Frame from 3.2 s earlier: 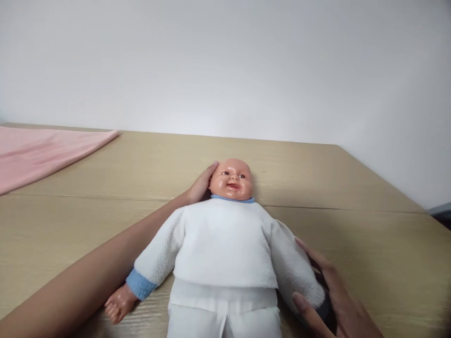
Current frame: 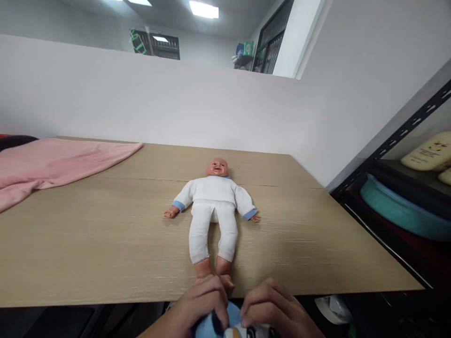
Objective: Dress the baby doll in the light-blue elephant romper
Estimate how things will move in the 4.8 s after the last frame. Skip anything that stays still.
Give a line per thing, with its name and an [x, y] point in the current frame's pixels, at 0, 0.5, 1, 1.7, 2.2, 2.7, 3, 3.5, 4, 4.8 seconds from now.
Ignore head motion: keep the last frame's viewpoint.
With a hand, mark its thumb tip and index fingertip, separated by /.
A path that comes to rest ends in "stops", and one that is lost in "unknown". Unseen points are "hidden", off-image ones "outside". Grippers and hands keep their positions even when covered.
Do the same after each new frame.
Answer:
light-blue elephant romper: [229, 328] [231, 315] [227, 284] [221, 271] [232, 259] [228, 254] [223, 248] [227, 252] [232, 241] [226, 251]
left hand: outside/[229, 337] [220, 310]/[216, 289] [216, 255]/[218, 225] [217, 221]/[204, 222] [217, 256]/[215, 231] [219, 252]/[220, 242] [217, 231]/[225, 222] [212, 267]/[215, 262] [216, 241]/[223, 244] [223, 249]/[215, 226]

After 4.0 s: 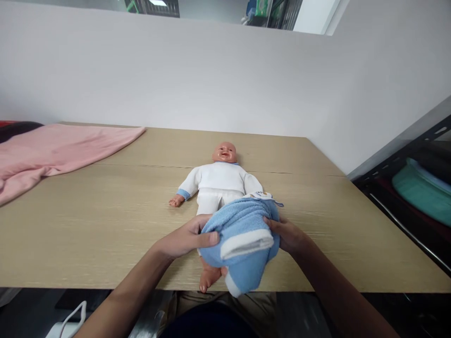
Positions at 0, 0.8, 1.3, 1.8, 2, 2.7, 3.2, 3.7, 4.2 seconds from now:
light-blue elephant romper: [241, 238] [235, 247] [229, 255] [230, 241] [228, 238] [220, 256] [221, 257] [226, 244] [227, 227]
left hand: [222, 241]/[231, 240] [231, 246]/[222, 219] [211, 241]/[206, 222] [215, 227]/[214, 213] [212, 226]/[213, 214] [209, 255]/[211, 247] [208, 259]/[212, 244] [204, 244]/[203, 232] [204, 226]/[206, 222]
right hand: [257, 222]/[242, 212] [235, 236]/[228, 211] [226, 235]/[222, 234] [230, 221]/[233, 226] [228, 222]/[232, 225] [223, 250]/[219, 242] [226, 256]/[219, 236] [225, 244]/[222, 234] [228, 229]/[223, 222]

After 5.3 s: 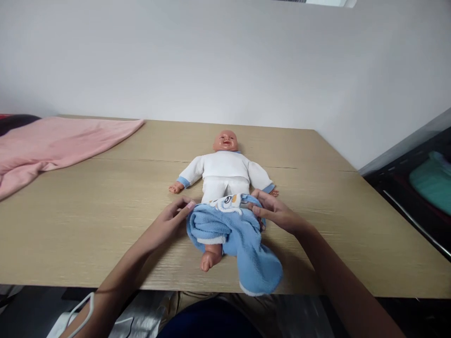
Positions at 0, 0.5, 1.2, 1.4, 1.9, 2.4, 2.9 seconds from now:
light-blue elephant romper: [236, 231] [241, 232] [246, 234] [244, 233] [243, 230] [242, 229] [236, 223]
left hand: [197, 203]/[197, 208] [246, 222]/[234, 214] [243, 228]/[241, 223] [247, 213]/[247, 218] [233, 233]/[240, 224] [244, 213]/[244, 216] [226, 218]/[236, 216]
right hand: [252, 208]/[252, 208] [253, 216]/[251, 212] [256, 208]/[246, 209] [258, 223]/[242, 213] [261, 220]/[249, 218] [268, 241]/[246, 231] [257, 222]/[244, 220]

